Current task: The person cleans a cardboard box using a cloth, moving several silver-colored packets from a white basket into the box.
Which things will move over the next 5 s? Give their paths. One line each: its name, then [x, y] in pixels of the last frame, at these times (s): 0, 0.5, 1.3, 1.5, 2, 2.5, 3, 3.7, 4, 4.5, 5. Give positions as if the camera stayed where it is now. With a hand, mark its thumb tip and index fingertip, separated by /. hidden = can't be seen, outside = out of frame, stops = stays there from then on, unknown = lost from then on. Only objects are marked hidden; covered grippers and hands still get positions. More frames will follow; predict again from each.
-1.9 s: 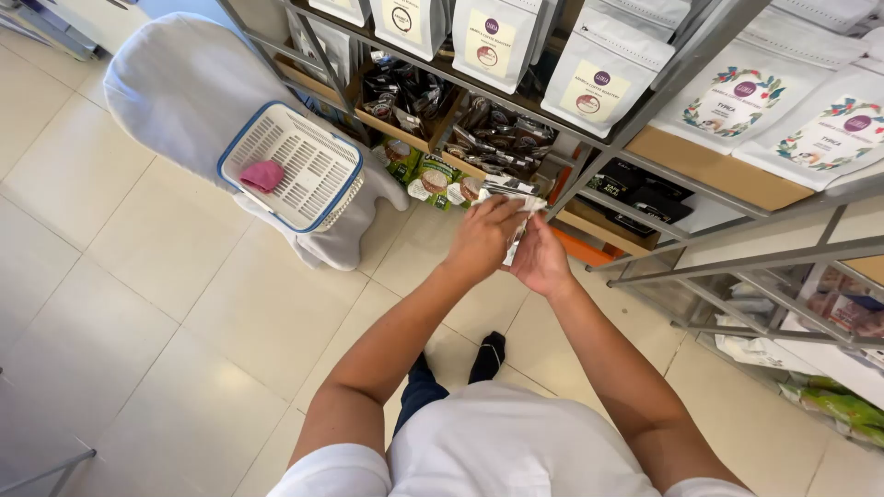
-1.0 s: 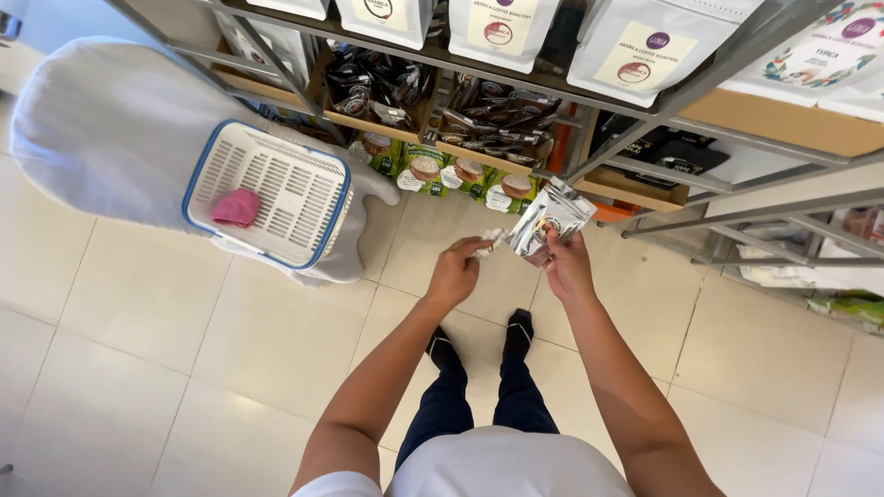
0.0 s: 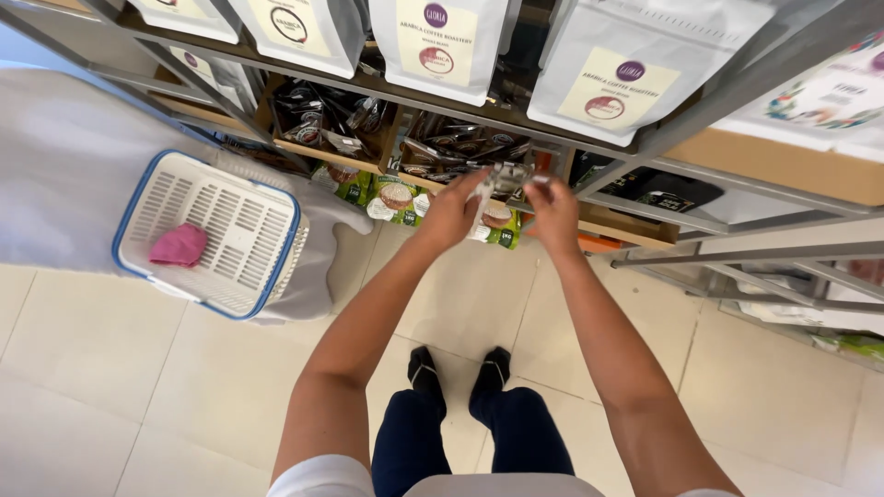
white cloth: [479, 203] [455, 150] [454, 131] [457, 134] [447, 221] [451, 299] [451, 331] [500, 395] [499, 379] [361, 419] [213, 473]
bunch of silver packets: [510, 179] [482, 127] [476, 120] [474, 127] hidden hidden hidden hidden hidden hidden hidden
left hand: [476, 201]/[489, 173] [455, 143]/[460, 127] [446, 125]/[458, 111] [449, 126]/[458, 117] [437, 217]/[447, 200] [446, 303]/[437, 274] [447, 357]/[425, 320] [516, 447]/[481, 410] [507, 425]/[493, 394] [298, 486]/[290, 468] outside
right hand: [518, 186]/[528, 182] [489, 132]/[497, 130] [482, 129]/[484, 124] [478, 125]/[480, 122] [508, 179]/[514, 163] [484, 253]/[491, 234] [464, 319]/[475, 284] [511, 378]/[503, 364] [509, 371]/[507, 358] [363, 415]/[371, 397] [218, 463]/[234, 433]

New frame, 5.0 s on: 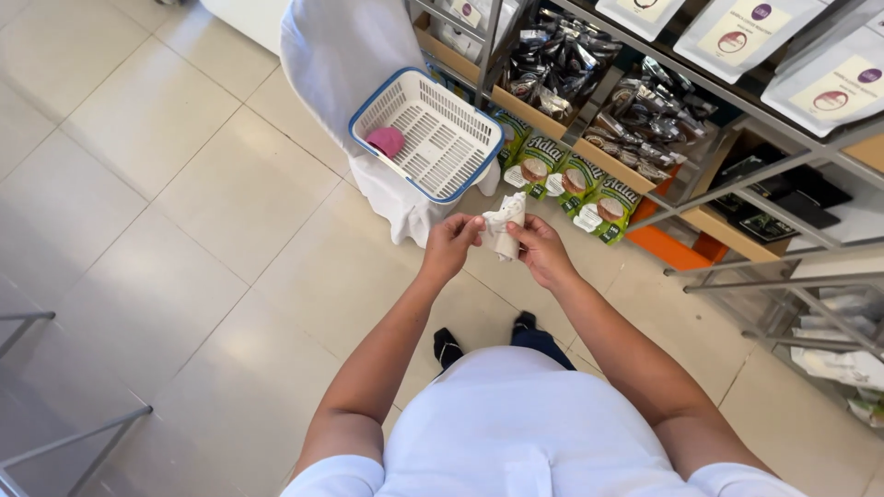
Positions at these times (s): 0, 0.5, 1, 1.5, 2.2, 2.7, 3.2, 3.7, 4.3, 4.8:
white cloth: [506, 225] [530, 209] [545, 197] [536, 195] [473, 204] hidden hidden hidden hidden hidden
bunch of silver packets: hidden hidden hidden hidden hidden hidden [569, 106] [568, 116] [581, 93] [580, 99]
left hand: [480, 221]/[483, 229] [530, 200]/[534, 179] [586, 184]/[570, 155] [568, 126]/[568, 129] [482, 167]/[483, 155] [497, 159]/[501, 159] [549, 122]/[553, 120] [550, 123]/[545, 114] [541, 120]/[538, 124] [546, 111]/[546, 115]
right hand: [507, 223]/[511, 216] [545, 197]/[551, 195] [566, 177]/[568, 176] [551, 164]/[551, 163] [498, 171]/[500, 166] [520, 172]/[521, 169] [570, 152]/[575, 151] [561, 135]/[577, 132] [582, 119]/[586, 119] [593, 121]/[596, 122]

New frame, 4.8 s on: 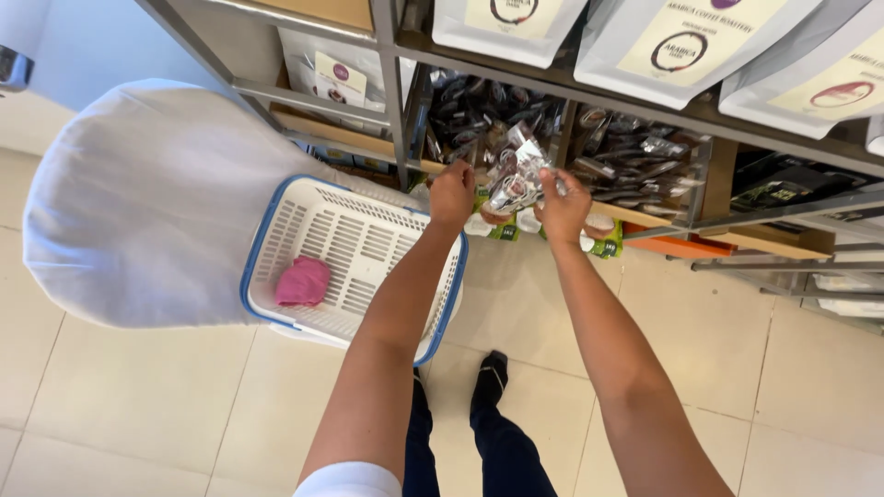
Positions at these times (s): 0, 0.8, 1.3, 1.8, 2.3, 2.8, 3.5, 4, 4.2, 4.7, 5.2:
bunch of silver packets: [517, 171] [527, 149] [529, 152] [464, 186] [338, 203] [335, 213] [321, 230] stops
single silver packet: [477, 155] [477, 156] [471, 156] [372, 218] [308, 203] [302, 199] [288, 224] stops
bunch of silver packets: hidden hidden hidden hidden hidden hidden [468, 142] [497, 128] [492, 138] [488, 154] [488, 154]
left hand: [466, 172]/[469, 174] [469, 174]/[470, 177] [463, 176]/[467, 179] [369, 247]/[374, 248] [295, 224]/[299, 225] [301, 222]/[293, 210] [474, 162]/[477, 149] [490, 147]/[484, 116] [480, 150]/[485, 141] [472, 172]/[474, 176] [475, 166]/[480, 168]
right hand: [546, 170]/[550, 167] [549, 157]/[555, 155] [547, 156]/[552, 155] [488, 196]/[496, 192] [346, 207]/[351, 203] [343, 213]/[349, 202] [534, 148]/[531, 131] [513, 143]/[504, 112] [500, 141]/[510, 138] [495, 171]/[503, 169] [497, 169]/[505, 168]

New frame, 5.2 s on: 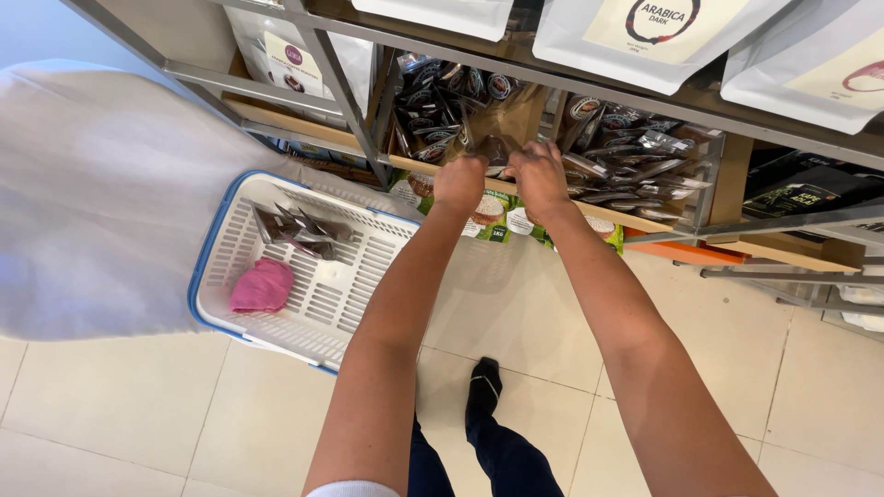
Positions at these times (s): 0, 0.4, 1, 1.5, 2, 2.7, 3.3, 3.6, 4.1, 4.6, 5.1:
bunch of silver packets: [495, 152] [505, 156] [485, 189] [406, 272] [338, 283] [346, 292] stops
bunch of silver packets: hidden hidden hidden hidden hidden hidden hidden hidden [492, 114] [503, 122] [524, 151]
left hand: [475, 170]/[481, 173] [487, 165]/[493, 163] [460, 187]/[473, 185] [374, 255]/[388, 248] [308, 282]/[325, 280] [363, 300]/[371, 283] [530, 255]/[536, 234] [535, 226]/[533, 204] [498, 150]/[493, 132] [497, 163]/[493, 151] [504, 184]/[492, 166]
right hand: [504, 173]/[513, 171] [514, 161]/[525, 159] [494, 185]/[505, 182] [416, 249]/[429, 245] [344, 284]/[350, 283] [438, 293]/[439, 281] [571, 263]/[573, 248] [560, 223]/[563, 214] [509, 138]/[537, 111] [516, 130]/[522, 124] [537, 160]/[540, 155]

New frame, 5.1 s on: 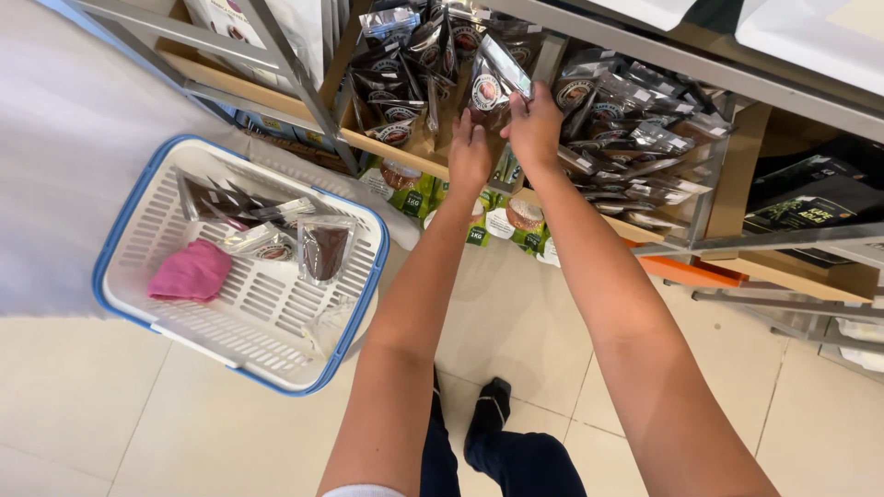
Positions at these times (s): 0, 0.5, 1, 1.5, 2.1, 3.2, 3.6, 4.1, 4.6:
bunch of silver packets: [497, 79] [505, 126] [353, 210] [304, 274] [286, 238] stops
left hand: [478, 129]/[468, 111] [470, 166]/[471, 142] [335, 244]/[343, 218] [302, 290]/[307, 270] [306, 288]/[311, 250] [501, 291]/[494, 242] [532, 233]/[519, 198] [519, 144]/[510, 119] [483, 51]/[478, 22]
right hand: [514, 97]/[517, 92] [530, 139]/[532, 139] [390, 222]/[391, 221] [336, 278]/[340, 275] [335, 257]/[350, 232] [505, 326]/[521, 296] [580, 262]/[591, 233] [563, 138]/[569, 115] [525, 38]/[528, 22]

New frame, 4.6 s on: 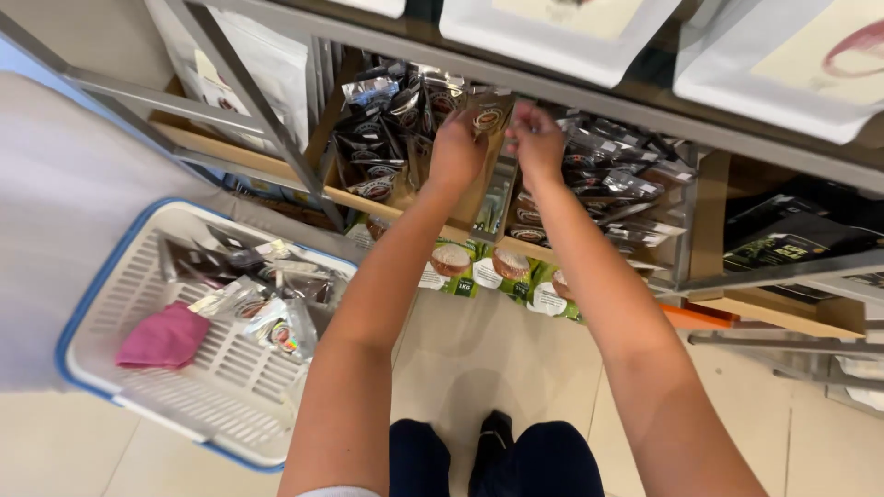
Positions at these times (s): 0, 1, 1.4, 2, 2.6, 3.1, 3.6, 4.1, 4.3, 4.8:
bunch of silver packets: [486, 116] [489, 73] [499, 102] [516, 303] [348, 406] [269, 349] [277, 326] [278, 316] stops
left hand: [480, 132]/[475, 109] [467, 58]/[473, 50] [492, 90]/[482, 85] [506, 314]/[496, 310] [313, 411]/[303, 405] [233, 338]/[230, 331] [230, 308]/[243, 286] [170, 414]/[184, 391] [187, 466]/[200, 442] [358, 496]/[375, 470]
right hand: [518, 122]/[519, 108] [510, 66]/[517, 34] [527, 121]/[547, 99] [534, 292]/[538, 266] [374, 391]/[380, 378] [284, 344]/[295, 335] [284, 324]/[300, 311] [282, 401]/[302, 375] [338, 454]/[356, 425] outside/[521, 480]

